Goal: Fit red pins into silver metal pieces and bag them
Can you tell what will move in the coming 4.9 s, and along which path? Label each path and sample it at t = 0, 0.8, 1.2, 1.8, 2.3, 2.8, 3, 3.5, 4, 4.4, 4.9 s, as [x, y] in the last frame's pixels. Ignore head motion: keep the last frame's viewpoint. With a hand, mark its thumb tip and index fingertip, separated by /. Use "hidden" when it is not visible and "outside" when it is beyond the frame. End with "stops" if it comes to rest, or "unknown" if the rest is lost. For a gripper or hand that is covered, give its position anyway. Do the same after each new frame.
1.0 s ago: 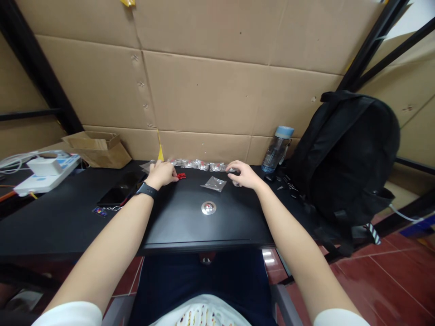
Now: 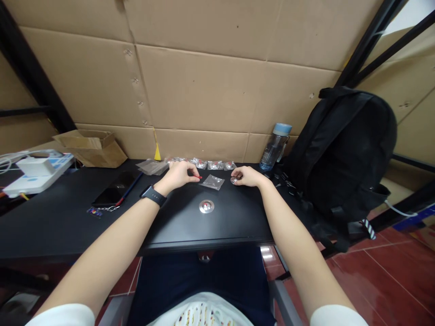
silver metal disc: [235, 178] [222, 169] [212, 169] [212, 171] [210, 171] [209, 172] [210, 171] [212, 173] [211, 180] [212, 185] [219, 199]
small red pin: [200, 177] [207, 173] [208, 170] [210, 171] [208, 170] [208, 171] [208, 170] [212, 172] [213, 175] [214, 181] [221, 196]
left hand: [199, 179]/[197, 177] [207, 173]/[206, 175] [208, 170]/[208, 171] [209, 172]/[209, 173] [208, 172]/[209, 173] [208, 172]/[208, 174] [208, 172]/[208, 174] [209, 173]/[209, 173] [212, 175]/[212, 176] [212, 179]/[213, 182] [207, 208]/[208, 203]
right hand: [235, 184]/[232, 178] [223, 176]/[221, 166] [213, 178]/[213, 165] [211, 182]/[215, 168] [210, 182]/[213, 170] [209, 182]/[213, 171] [209, 182]/[213, 170] [211, 172]/[213, 176] [211, 178]/[212, 180] [215, 179]/[216, 181] [222, 194]/[222, 194]

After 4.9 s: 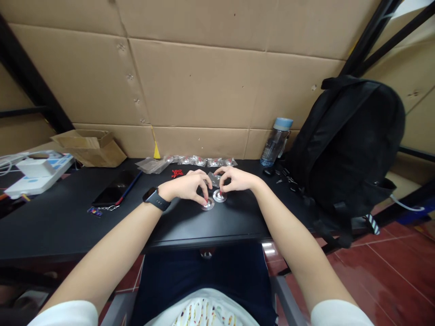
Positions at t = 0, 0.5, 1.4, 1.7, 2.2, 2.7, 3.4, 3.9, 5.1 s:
silver metal disc with red pin: [207, 204] [208, 201] [208, 203] [210, 202] [211, 199] [213, 182] [204, 169] [203, 170] [205, 183]
silver metal disc: [220, 197] [221, 201] [222, 200] [222, 200] [223, 199] [220, 184] [211, 168] [210, 171] [220, 170]
small red pin: [221, 193] [222, 197] [223, 195] [222, 195] [223, 194] [222, 181] [213, 168] [212, 171] [223, 171]
left hand: [207, 205]/[208, 201] [211, 198]/[209, 198] [197, 173]/[199, 173] [209, 200]/[210, 196] [210, 193]/[209, 200] [210, 181]/[210, 183] [206, 168]/[206, 169] [206, 169]/[206, 170] [198, 187]/[211, 185]
right hand: [222, 191]/[221, 191] [224, 194]/[223, 195] [235, 177]/[230, 172] [225, 199]/[221, 194] [226, 198]/[220, 198] [224, 185]/[223, 186] [212, 169]/[214, 170] [210, 172]/[208, 163] [220, 180]/[217, 165]

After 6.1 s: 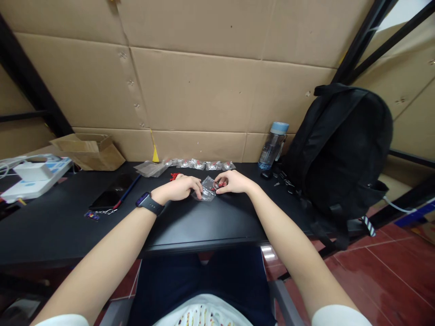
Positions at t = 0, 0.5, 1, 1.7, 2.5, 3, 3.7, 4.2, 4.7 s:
silver metal disc with red pin: [207, 189] [208, 189] [213, 189] [211, 188] [206, 184] [207, 182] [205, 181] [207, 183] [203, 180]
silver metal disc: [217, 186] [222, 181] [223, 188] [216, 188] [211, 183] [213, 182] [211, 181] [212, 183] [209, 180]
small red pin: [221, 184] [228, 178] [226, 185] [219, 185] hidden hidden hidden hidden hidden
right hand: [218, 194]/[215, 184] [221, 186]/[225, 182] [223, 196]/[225, 190] [219, 191]/[217, 189] [211, 183]/[212, 177] [217, 185]/[216, 184] [216, 181]/[216, 173] [216, 189]/[208, 180] [211, 182]/[208, 181]

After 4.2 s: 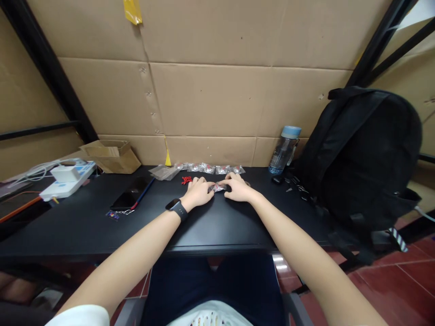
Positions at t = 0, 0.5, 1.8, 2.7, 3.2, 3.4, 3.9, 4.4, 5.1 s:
small clear plastic bag: [220, 187] [216, 185] [222, 168] [238, 170] stops
silver metal disc: hidden hidden hidden [243, 183] [243, 183] [243, 184] [232, 175] [221, 176] [219, 176]
small red pin: hidden hidden hidden hidden hidden [188, 182] [212, 176] [213, 176] [216, 177]
left hand: [214, 191]/[215, 185] [212, 190]/[214, 186] [205, 187]/[207, 186] [188, 184]/[190, 175] [188, 184]/[186, 182] [189, 184]/[187, 184] [212, 178]/[210, 177] [215, 175]/[213, 177] [215, 177]/[216, 178]
right hand: [226, 194]/[218, 185] [221, 187]/[218, 186] [220, 167]/[221, 161] [243, 191]/[240, 182] [244, 191]/[241, 182] [244, 190]/[241, 182] [232, 183]/[231, 173] [222, 186]/[222, 173] [220, 187]/[221, 173]

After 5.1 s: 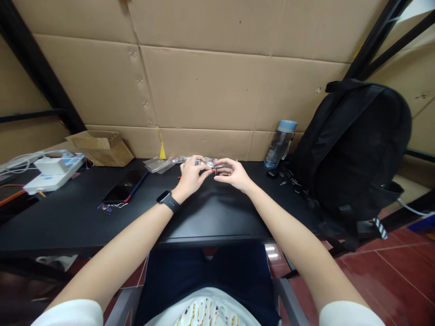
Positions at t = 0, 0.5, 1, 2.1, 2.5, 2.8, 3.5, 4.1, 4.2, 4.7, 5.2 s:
silver metal disc: [215, 169] [212, 171] [212, 171] [216, 180] [214, 188] stops
small red pin: [212, 170] [210, 171] [210, 171] [216, 178] [214, 184] stops
small clear plastic bag: hidden hidden hidden hidden hidden hidden [166, 152] [220, 175] stops
silver metal disc: hidden hidden hidden hidden hidden hidden [240, 177] [239, 178] [239, 178] [239, 178] [234, 168]
left hand: [211, 171]/[212, 171] [210, 171]/[210, 172] [210, 173]/[211, 173] [215, 182]/[214, 181] [211, 184]/[212, 182] [179, 164]/[182, 158] [162, 152]/[162, 153] [208, 177]/[210, 178] [208, 179]/[211, 179] [179, 181]/[182, 176] [181, 180]/[180, 179]
right hand: [216, 180]/[217, 166] [213, 181]/[214, 167] [211, 181]/[213, 165] [215, 176]/[217, 180] [216, 181]/[217, 184] [224, 177]/[224, 177] [238, 184]/[235, 175] [240, 184]/[234, 177] [239, 184]/[234, 177] [240, 183]/[236, 177] [235, 176]/[233, 168]

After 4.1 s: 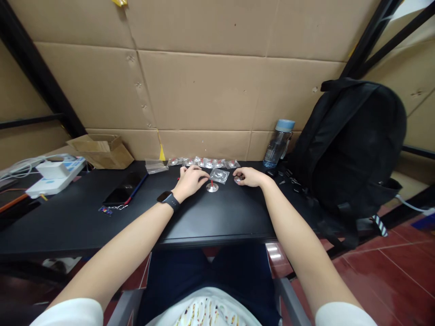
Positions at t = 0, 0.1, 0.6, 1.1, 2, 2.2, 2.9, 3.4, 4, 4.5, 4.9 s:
silver metal disc: [239, 178] [238, 178] [239, 178] [232, 168] [213, 167] [210, 168] [211, 169] [212, 172] [214, 179] [218, 194] [220, 194]
small red pin: hidden hidden hidden [182, 176] [207, 169] [208, 168] [210, 169] [213, 171] [215, 176] [219, 189] [220, 190]
left hand: [207, 177]/[209, 178] [207, 179]/[210, 179] [178, 182]/[181, 177] [180, 181]/[179, 180] [207, 170]/[207, 171] [208, 169]/[209, 170] [209, 170]/[209, 171] [211, 173]/[211, 173] [211, 169]/[210, 170] [210, 184]/[216, 182] [208, 183]/[208, 187]
right hand: [239, 184]/[233, 177] [239, 184]/[233, 177] [239, 183]/[235, 177] [233, 176]/[232, 168] [214, 176]/[214, 164] [211, 177]/[212, 165] [211, 179]/[215, 168] [214, 172]/[213, 173] [217, 179]/[217, 182] [222, 189]/[223, 190] [224, 194]/[219, 194]

